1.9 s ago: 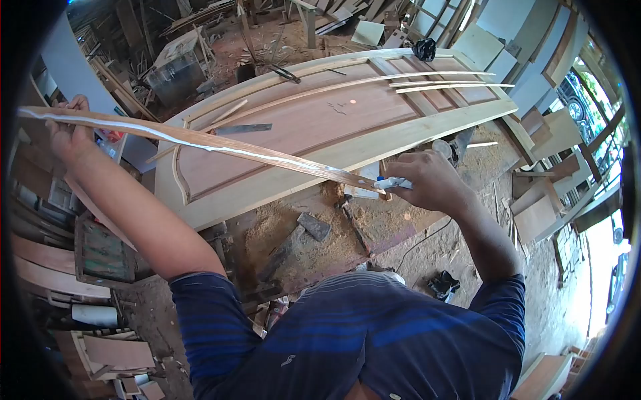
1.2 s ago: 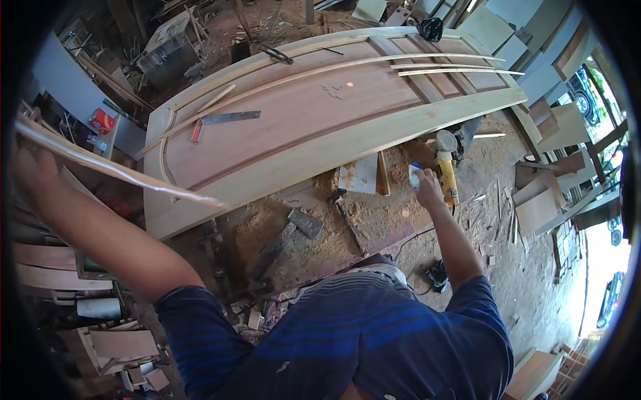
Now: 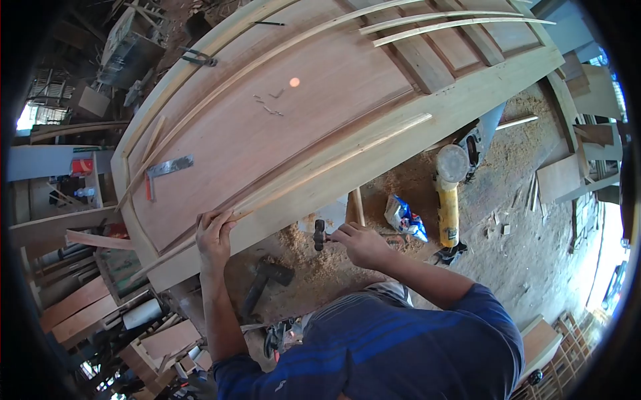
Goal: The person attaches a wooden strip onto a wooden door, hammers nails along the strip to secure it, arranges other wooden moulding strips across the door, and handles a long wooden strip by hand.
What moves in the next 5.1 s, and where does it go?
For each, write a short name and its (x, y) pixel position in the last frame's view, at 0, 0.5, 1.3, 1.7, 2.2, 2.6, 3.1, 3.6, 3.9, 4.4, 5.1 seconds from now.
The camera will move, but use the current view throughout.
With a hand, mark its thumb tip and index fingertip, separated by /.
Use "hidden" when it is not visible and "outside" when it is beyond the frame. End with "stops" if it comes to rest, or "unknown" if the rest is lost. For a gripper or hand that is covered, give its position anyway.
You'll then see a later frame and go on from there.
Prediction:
wooden moulding strip: (288, 187) (316, 174) (338, 165) (340, 167) (341, 169) (338, 169) (303, 166) stops
ball-peen hammer: (343, 237) (336, 246) (336, 246) (336, 246) (336, 246) (336, 246) (336, 246) (325, 241) (320, 235) (412, 203) (470, 128)
small metal nail: hidden hidden hidden hidden hidden hidden hidden hidden (280, 138) (292, 207) (421, 91)
left hand: (234, 222)/(230, 210) (258, 203)/(256, 189) (269, 195)/(267, 182) (269, 198)/(267, 185) (266, 199)/(267, 185) (266, 199)/(266, 186) (259, 161)/(255, 157) (267, 111)/(269, 113) (283, 142)/(278, 140) (294, 210)/(295, 202) (422, 94)/(418, 88)
right hand: (346, 246)/(332, 238) (423, 132)/(422, 126) (443, 95)/(443, 93) (441, 95)/(442, 93) (441, 96)/(442, 93) (441, 95)/(442, 93) (451, 92)/(451, 86) (341, 253)/(343, 244) (339, 254)/(341, 241) (410, 240)/(415, 231) (476, 151)/(476, 152)

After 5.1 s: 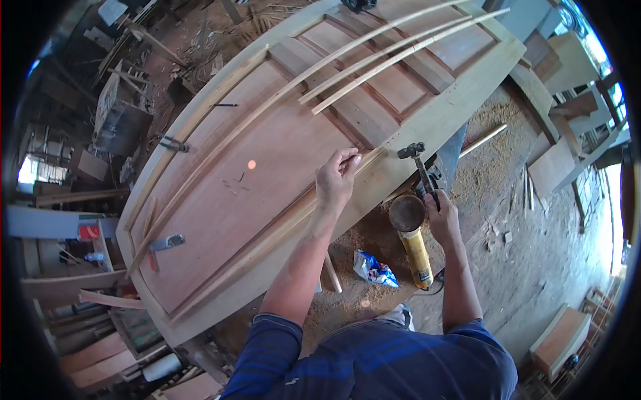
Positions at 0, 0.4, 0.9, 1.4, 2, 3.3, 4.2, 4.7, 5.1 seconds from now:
wooden moulding strip: (280, 231) (280, 231) (288, 227) (288, 225) (288, 226) (296, 235) (294, 242) stops
ball-peen hammer: (422, 172) (417, 170) (402, 165) (387, 162) (391, 162) (414, 125) stops
left hand: (358, 158)/(354, 152) (359, 160)/(357, 155) (362, 162)/(359, 149) (361, 163)/(355, 144) (360, 165)/(356, 143) (357, 169)/(351, 162) stops
right hand: (428, 196)/(431, 195) (425, 192)/(429, 189) (414, 188)/(418, 178) (405, 187)/(405, 164) (406, 188)/(406, 166) (386, 148)/(384, 142) stops

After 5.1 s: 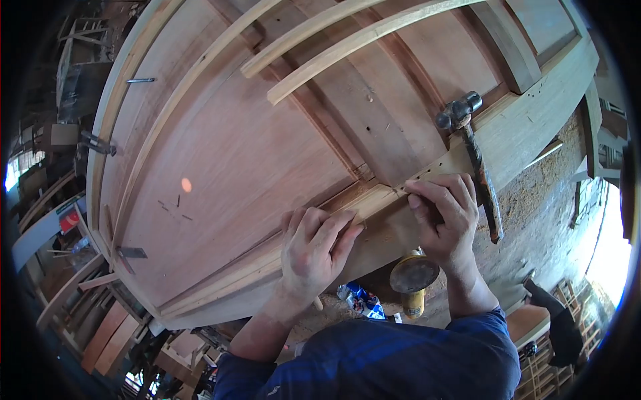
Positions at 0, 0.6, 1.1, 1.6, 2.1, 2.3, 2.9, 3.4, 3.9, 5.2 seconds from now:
wooden moulding strip: (262, 264) (255, 275) (247, 282) (244, 277) stops
ball-peen hammer: (477, 160) (477, 160) (477, 160) (454, 240) (412, 261) (404, 272) (426, 280) (422, 267) (406, 246) (408, 246)
right hand: (414, 197)/(414, 185) (442, 205)/(448, 190) (481, 206)/(502, 186) (446, 297)/(458, 276) (417, 309)/(431, 290) (409, 313)/(421, 303) (409, 317)/(426, 308) (415, 313)/(428, 303) (413, 298)/(426, 277) (412, 298)/(424, 274)

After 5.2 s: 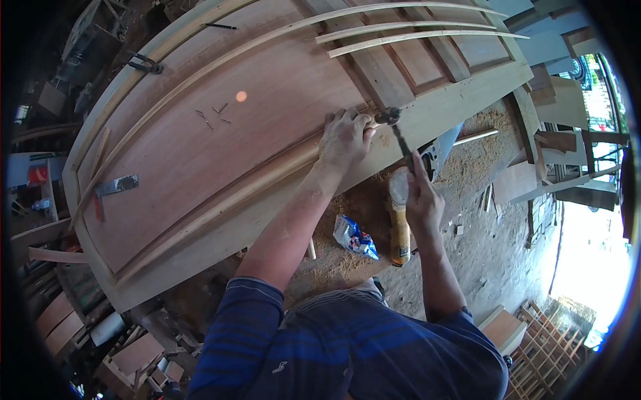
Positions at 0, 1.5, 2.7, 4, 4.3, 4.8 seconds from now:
wooden moulding strip: (262, 180) (259, 190) (257, 188) (258, 183) (267, 176) (216, 209)
ball-peen hammer: (402, 142) (424, 111) (403, 81) (436, 129) (443, 154) (404, 148)
left hand: (373, 128)/(368, 120) (367, 132)/(359, 111) (368, 131)/(365, 121) (377, 128)/(374, 118) (391, 121)/(384, 115) (261, 195)/(254, 186)
right hand: (412, 181)/(416, 158) (431, 149)/(433, 123) (428, 91)/(419, 79) (444, 166)/(452, 148) (448, 185)/(454, 170) (413, 194)/(418, 176)

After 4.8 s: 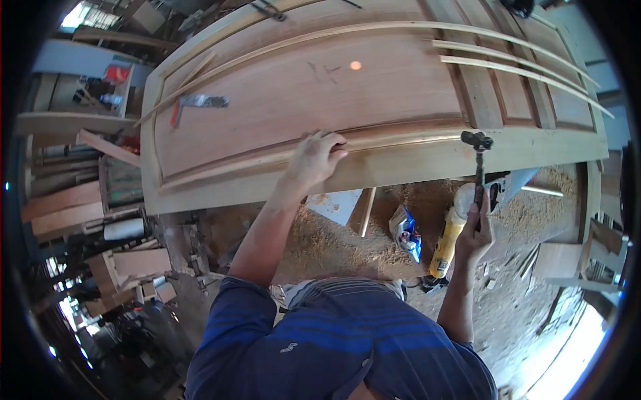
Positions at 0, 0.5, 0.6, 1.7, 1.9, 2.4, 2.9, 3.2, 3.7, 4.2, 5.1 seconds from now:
wooden moulding strip: (292, 156) (273, 153) (273, 153) (215, 183) (211, 183) (210, 178) (253, 166) (259, 161) (297, 154) (290, 158) (267, 174)
ball-peen hammer: (480, 170) (362, 218) (339, 231) hidden hidden hidden (318, 230) stops
small metal nail: hidden hidden hidden hidden hidden hidden hidden hidden (355, 70) (382, 149) (325, 213)
left hand: (346, 153)/(343, 143) (216, 174)/(210, 169) (181, 188)/(178, 184) (159, 192)/(156, 190) (160, 192)/(157, 190) (158, 191)/(156, 189) (154, 192)/(156, 188) (188, 183)/(186, 177) (310, 161)/(308, 148) (317, 156)/(315, 148) (310, 203)/(313, 197)
right hand: (475, 209)/(485, 194) (356, 249)/(351, 234) (334, 254)/(327, 242) (250, 177)/(268, 153) (249, 176)/(266, 152) (250, 179)/(271, 154) (241, 178)/(253, 154) (295, 133)/(298, 127) (343, 82)/(347, 79) (384, 155)/(389, 152) (323, 227)/(330, 216)

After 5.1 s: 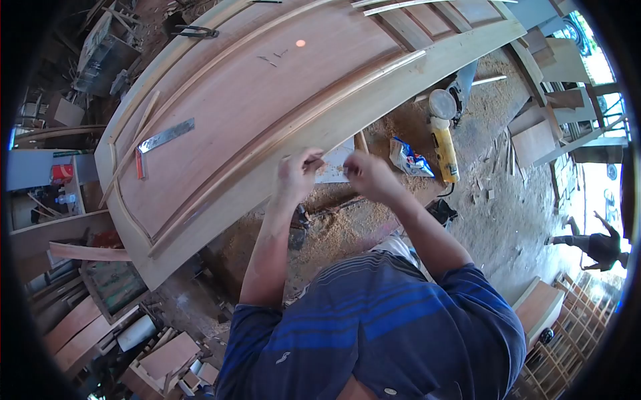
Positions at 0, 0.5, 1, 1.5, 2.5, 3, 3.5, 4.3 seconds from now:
wooden moulding strip: (285, 134) (285, 134) (285, 134) (285, 134) (285, 134) (285, 134) (268, 134) (263, 136)
ball-peen hammer: (325, 210) (334, 206) (395, 137) (368, 120) (345, 103) (343, 107) (359, 111) (357, 100)
small metal nail: (339, 166) (307, 107) (321, 97) (321, 97) (320, 101) (320, 103) hidden hidden
left hand: (321, 161)/(321, 155) (307, 107)/(305, 100) (322, 96)/(318, 96) (321, 97)/(317, 96) (323, 101)/(313, 90) (323, 102)/(313, 91) (320, 106)/(313, 99) (322, 109)/(316, 105)
right hand: (343, 180)/(344, 167) (354, 218)/(360, 207) (406, 170)/(405, 155) (384, 151)/(384, 137) (368, 132)/(360, 104) (369, 136)/(363, 108) (376, 143)/(373, 117) (369, 133)/(368, 106)

